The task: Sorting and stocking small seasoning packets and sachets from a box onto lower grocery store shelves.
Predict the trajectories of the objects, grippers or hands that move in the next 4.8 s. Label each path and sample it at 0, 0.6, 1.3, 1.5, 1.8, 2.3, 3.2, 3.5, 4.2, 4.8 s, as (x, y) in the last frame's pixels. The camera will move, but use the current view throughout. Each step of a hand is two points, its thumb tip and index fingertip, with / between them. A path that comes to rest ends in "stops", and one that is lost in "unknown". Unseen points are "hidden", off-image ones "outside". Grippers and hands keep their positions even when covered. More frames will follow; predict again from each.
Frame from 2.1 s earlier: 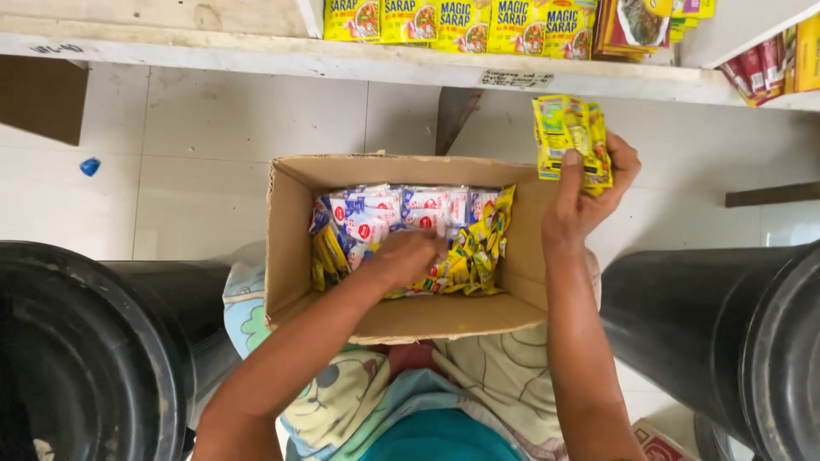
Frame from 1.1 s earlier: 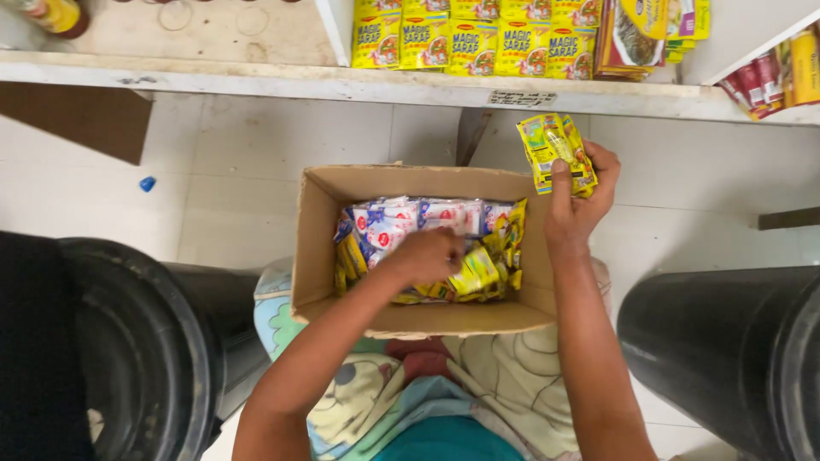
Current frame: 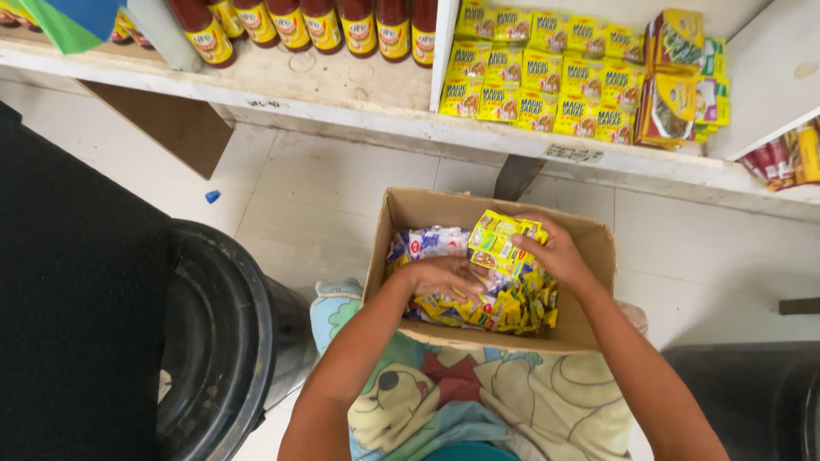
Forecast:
bunch of yellow seasoning sachets: (506, 241) (486, 234) (479, 242) (479, 251) (480, 251) (487, 233) (495, 183) (509, 196) (536, 239) (509, 235)
yellow Magic Sarap sachet: hidden hidden (503, 229) (504, 226) (514, 218) (548, 200) (656, 118) (630, 74) (618, 75) (626, 80)
left hand: (480, 287)/(487, 271) (478, 241)/(485, 223) (473, 255)/(482, 236) (476, 259)/(486, 237) (478, 259)/(486, 238) (485, 245)/(480, 220) (489, 187)/(477, 163) (501, 202)/(500, 177) (527, 247)/(528, 216) (502, 245)/(509, 215)
right hand: (515, 239)/(513, 222) (510, 247)/(499, 222) (520, 230)/(511, 221) (519, 236)/(510, 223) (530, 226)/(522, 227) (560, 212)/(560, 207) (657, 143)/(649, 148) (650, 86)/(660, 81) (642, 78)/(646, 68) (595, 134)/(597, 117)

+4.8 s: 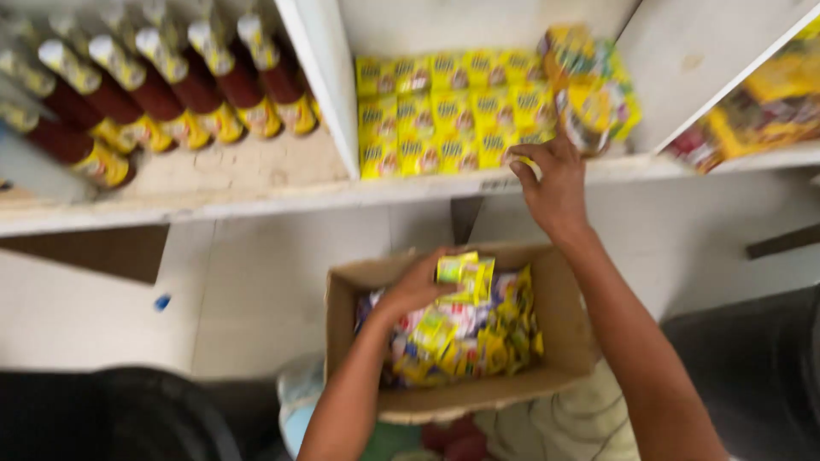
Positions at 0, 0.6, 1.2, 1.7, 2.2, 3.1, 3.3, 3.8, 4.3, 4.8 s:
bunch of yellow seasoning sachets: (465, 278) (443, 315) hidden hidden hidden hidden hidden hidden hidden hidden
yellow Magic Sarap sachet: hidden hidden (456, 269) (462, 253) (472, 259) (462, 250) (462, 245) (443, 239) (470, 108) (449, 111)
left hand: (461, 290)/(461, 257) (440, 305)/(451, 288) (456, 258)/(455, 265) (443, 248)/(456, 248) (461, 263)/(459, 250) (455, 258)/(451, 250) (451, 256)/(447, 247) (433, 245)/(431, 241) (462, 114)/(445, 99) (486, 107)/(468, 89)
right hand: (517, 167)/(515, 151) (473, 264)/(471, 258) (474, 275)/(470, 260) (490, 270)/(477, 261) (491, 249)/(491, 247) (481, 258)/(488, 253) (483, 256)/(489, 256) (491, 249)/(503, 240) (491, 248)/(499, 251) (495, 252)/(501, 253)

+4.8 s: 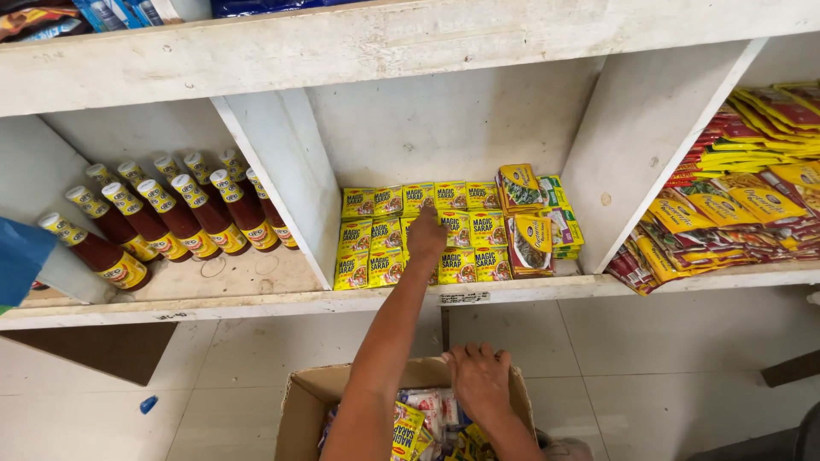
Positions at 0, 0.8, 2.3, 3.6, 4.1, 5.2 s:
yellow Magic Sarap sachet: hidden hidden (399, 407) (390, 336) (460, 250) (449, 236)
left hand: (448, 227)/(434, 213) (421, 277)/(416, 263) (385, 415)/(380, 403) (378, 347)/(373, 349) (447, 254)/(444, 256) (447, 284)/(445, 270)
right hand: (447, 356)/(456, 358) (455, 350)/(462, 352) (413, 419)/(395, 384) (430, 373)/(445, 344) (438, 385)/(446, 354) (438, 380)/(444, 357)

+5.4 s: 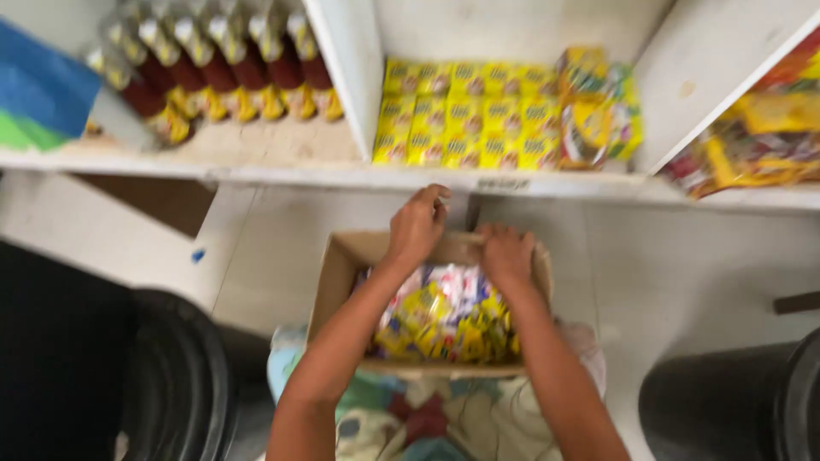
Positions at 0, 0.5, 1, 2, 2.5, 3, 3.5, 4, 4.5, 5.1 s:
yellow Magic Sarap sachet: (425, 306) (425, 306) (436, 291) (429, 277) (432, 275) (433, 269) (433, 268) (421, 258) (461, 165) (457, 160)
left hand: (444, 211)/(446, 197) (417, 295)/(414, 286) (429, 299)/(421, 292) (418, 266)/(421, 266) (420, 268)/(423, 270) (416, 263)/(422, 267) (417, 265)/(422, 271) (408, 262)/(411, 263) (438, 166)/(434, 166) (476, 156)/(470, 154)
right hand: (467, 254)/(482, 239) (469, 247)/(488, 239) (468, 246)/(481, 235) (449, 265)/(455, 265) (453, 259)/(455, 265) (455, 256)/(455, 261) (454, 255)/(454, 260) (461, 248)/(462, 242) (461, 268)/(469, 247) (463, 272)/(472, 244)

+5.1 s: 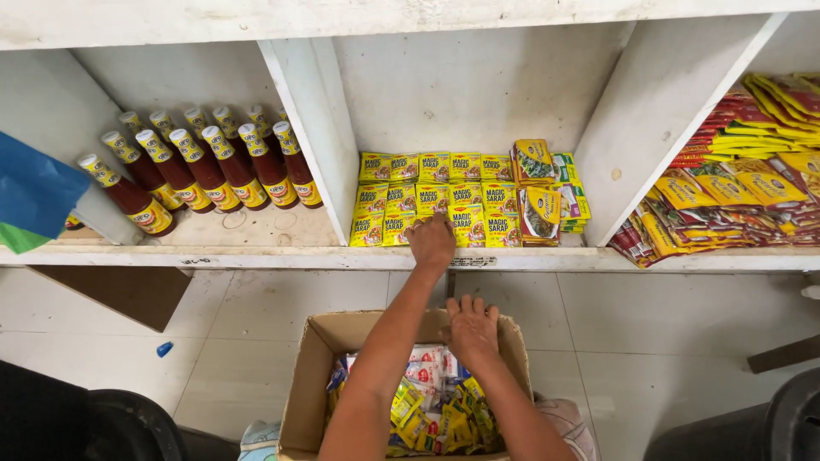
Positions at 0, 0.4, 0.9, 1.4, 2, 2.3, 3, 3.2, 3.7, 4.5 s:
yellow Magic Sarap sachet: (405, 403) (405, 403) (405, 403) (405, 403) (405, 403) (405, 403) (405, 403) (405, 403) (404, 350) (407, 335)
left hand: (449, 224)/(444, 222) (449, 225)/(440, 226) (476, 237)/(479, 215) (476, 238)/(472, 213) (435, 242)/(434, 225) (385, 292)/(389, 281) (400, 397)/(386, 380) (399, 392)/(393, 380) (394, 350)/(393, 346) (397, 353)/(399, 344)
right hand: (444, 333)/(451, 305) (444, 333)/(450, 304) (443, 332)/(450, 304) (446, 333)/(451, 304) (445, 329)/(451, 305) (446, 328)/(450, 303) (454, 324)/(461, 311) (451, 324)/(458, 307) (398, 381)/(395, 338) (408, 345)/(407, 330)

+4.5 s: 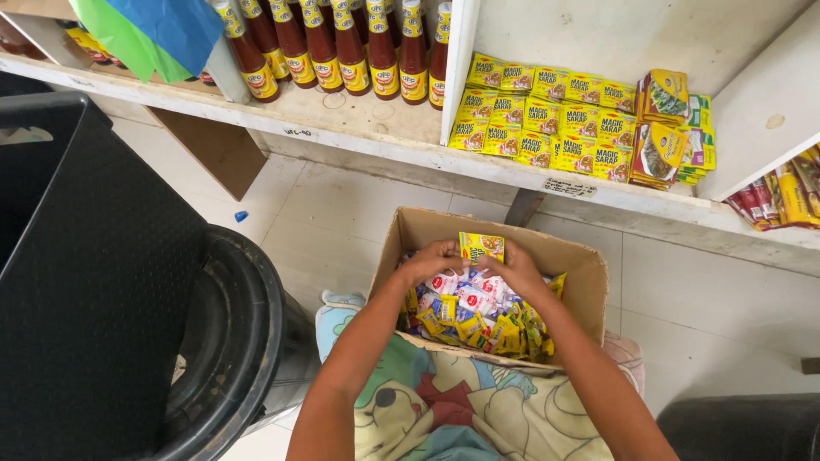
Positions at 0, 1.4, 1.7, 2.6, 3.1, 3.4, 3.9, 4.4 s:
open cardboard box: (489, 292) (489, 292) (489, 292) (489, 292) (497, 292) (500, 292) (510, 295) (507, 288)
yellow Magic Sarap sachet: (482, 250) (531, 121) (539, 117) (549, 130) (549, 130) (549, 130) hidden hidden
left hand: (468, 264)/(469, 257) (515, 127)/(513, 123) (525, 116)/(522, 111) (516, 171)/(526, 158) (457, 280)/(457, 278) (425, 284)/(423, 283) (427, 281)/(425, 283) (462, 290)/(454, 288)
right hand: (482, 259)/(482, 245) (509, 270)/(526, 218) (511, 269)/(525, 222) (517, 266)/(524, 229) (517, 278)/(532, 228) (524, 271)/(532, 233) (532, 269)/(541, 241) (536, 264)/(542, 238)

